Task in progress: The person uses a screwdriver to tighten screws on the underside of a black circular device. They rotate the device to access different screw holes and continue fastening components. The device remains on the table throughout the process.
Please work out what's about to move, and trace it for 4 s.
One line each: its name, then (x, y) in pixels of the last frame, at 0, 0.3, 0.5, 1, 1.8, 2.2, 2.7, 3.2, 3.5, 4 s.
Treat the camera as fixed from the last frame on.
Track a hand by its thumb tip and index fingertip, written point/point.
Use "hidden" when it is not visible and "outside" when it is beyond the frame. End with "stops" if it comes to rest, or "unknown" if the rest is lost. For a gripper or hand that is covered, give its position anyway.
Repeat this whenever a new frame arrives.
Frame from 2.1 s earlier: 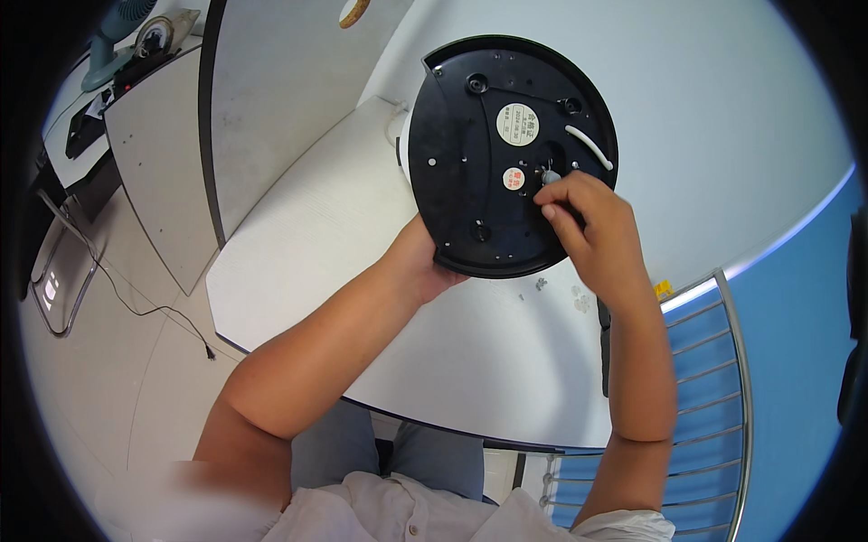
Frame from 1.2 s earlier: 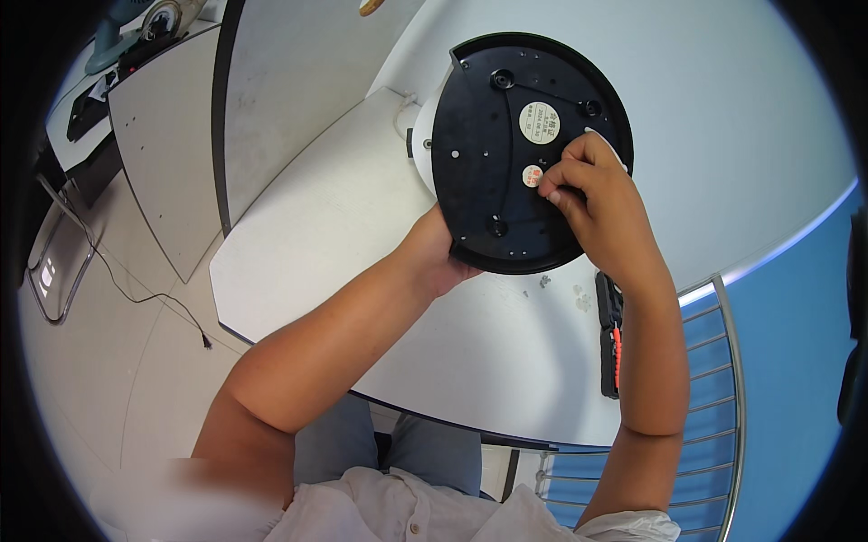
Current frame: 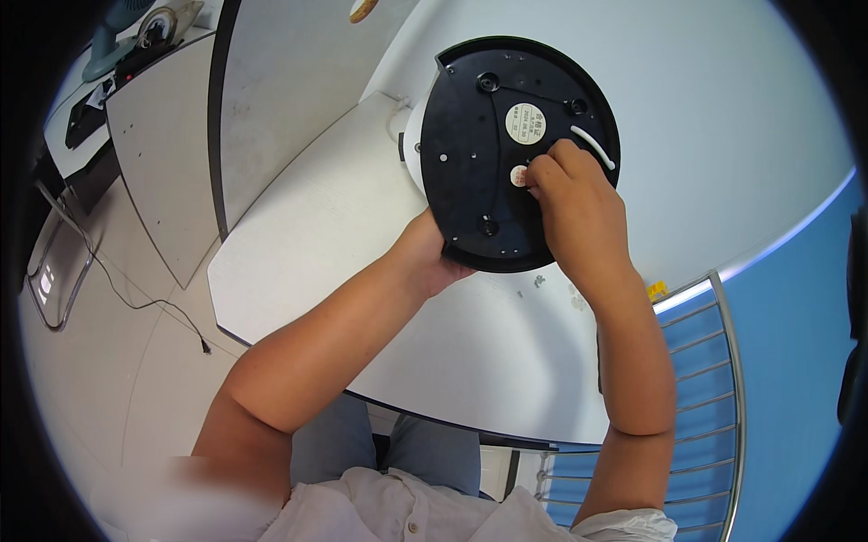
black circular device: (521, 154) (528, 163) (527, 164) (525, 160) (507, 160) (492, 166) (494, 170) (503, 172) (513, 173) (521, 173)
black-handled screwdriver: hidden hidden hidden hidden (625, 258) (626, 251) (628, 241) (629, 229) hidden hidden
small silver screw: hidden hidden hidden hidden (517, 192) (501, 200) (502, 205) (512, 209) (524, 210) (531, 210)
small silver screw: hidden hidden hidden hidden hidden hidden hidden (599, 212) (544, 185) (537, 183)
left hand: (476, 183)/(499, 197) (475, 189)/(495, 205) (475, 191)/(495, 206) (473, 185)/(494, 204) (460, 192)/(475, 205) (448, 200)/(464, 214) (458, 201)/(472, 214) (464, 203)/(476, 215) (475, 195)/(491, 210) (474, 195)/(490, 210)
right hand: (539, 189)/(533, 177) (546, 202)/(541, 186) (547, 203)/(541, 188) (541, 197)/(541, 188) (622, 270)/(617, 258) (518, 288)/(524, 295) (515, 293)/(515, 294) (605, 222)/(606, 219) (552, 186)/(557, 186) (550, 181)/(549, 182)

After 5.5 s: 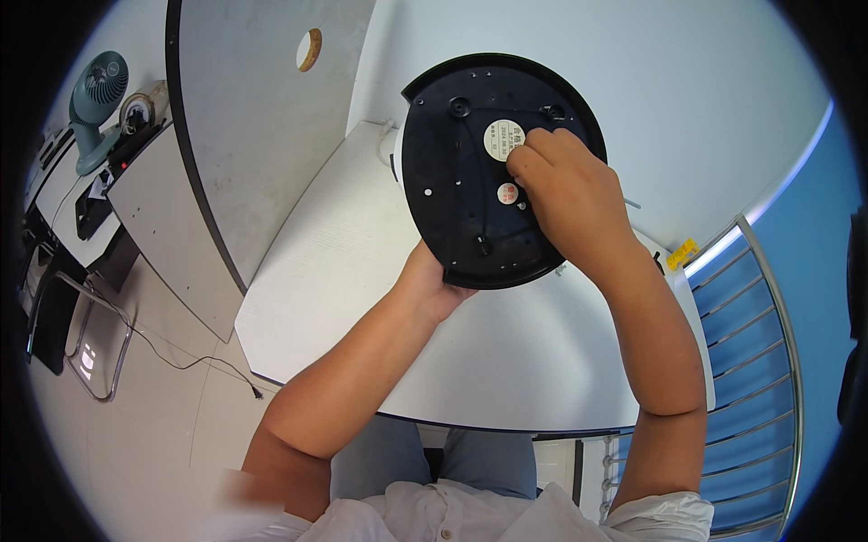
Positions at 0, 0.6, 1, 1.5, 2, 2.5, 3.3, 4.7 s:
black circular device: (503, 171) (503, 171) (492, 166) (480, 163) (479, 162) (489, 162) stops
black-handled screwdriver: (627, 202) (602, 284) (587, 322) (586, 354) (557, 202) (552, 196) (552, 197) (547, 179)
small silver screw: (522, 206) (521, 205) (511, 197) (502, 192) (506, 189) (515, 192) stops
small silver screw: hidden (517, 178) (504, 169) (493, 164) (495, 162) (503, 165) stops
left hand: (470, 201)/(495, 214) (459, 207)/(481, 219) (450, 204)/(475, 213) (449, 209)/(471, 213) (459, 209)/(478, 210) (463, 208)/(482, 209) (466, 211)/(484, 212) (470, 214)/(487, 210)
right hand: (529, 179)/(517, 166) (565, 174)/(550, 146) (600, 317)/(615, 302) (595, 356)/(606, 340) (568, 237)/(578, 210) (565, 225)/(569, 198) (566, 227)/(569, 201) (576, 206)/(580, 186)

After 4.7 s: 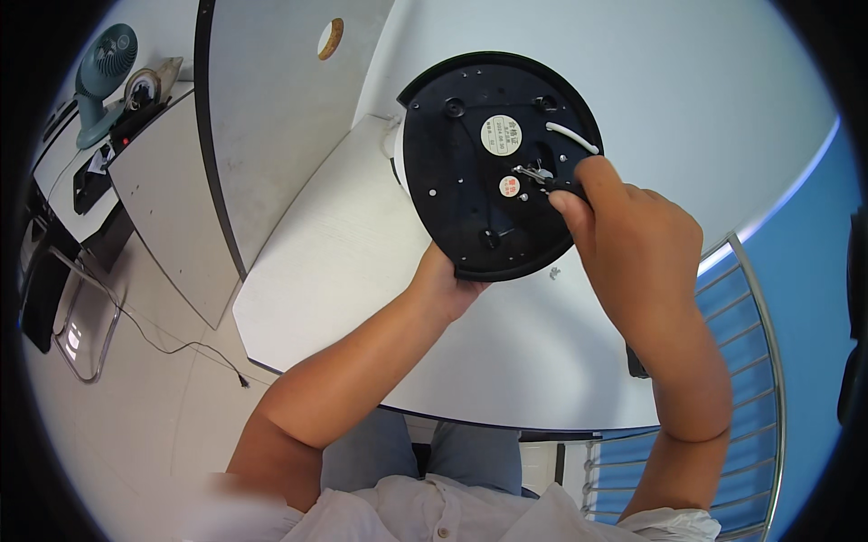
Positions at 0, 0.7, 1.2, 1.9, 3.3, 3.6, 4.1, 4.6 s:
right hand: (581, 213)/(587, 195) (578, 209)/(584, 193) (584, 213)/(582, 186) (576, 211)/(576, 182) (576, 204)/(590, 174) (578, 198)/(582, 166) (579, 198)/(584, 177) (567, 202)/(587, 187)

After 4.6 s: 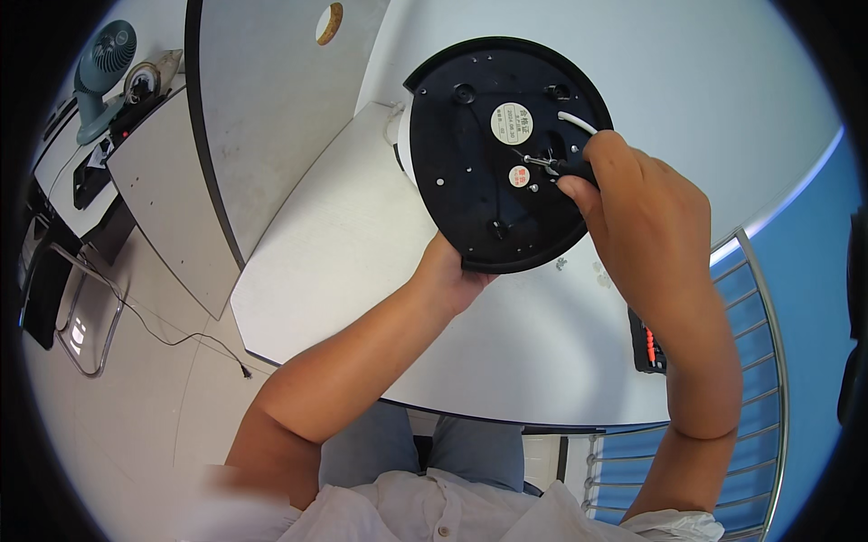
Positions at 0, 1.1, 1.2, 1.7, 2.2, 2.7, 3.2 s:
black circular device: (511, 154) (523, 162) (523, 163) (528, 169) (517, 163) stops
black-handled screwdriver: (564, 168) (573, 185) (573, 185) (573, 193) (582, 202) (585, 220) (582, 219)
small silver screw: (533, 188) (540, 196) (540, 197) (544, 202) (538, 193) stops
small silver screw: (526, 160) (534, 167) (534, 168) (540, 174) (531, 165) stops
left hand: (484, 203)/(496, 203) (492, 207)/(501, 207) (492, 208)/(499, 208) (503, 215)/(510, 215) (497, 213)/(507, 213) unknown
right hand: (579, 189)/(600, 173) (603, 212)/(612, 201) (609, 214)/(612, 205) (604, 213)/(605, 205) (598, 222)/(618, 222) (602, 239)/(616, 240) (600, 238)/(611, 236)

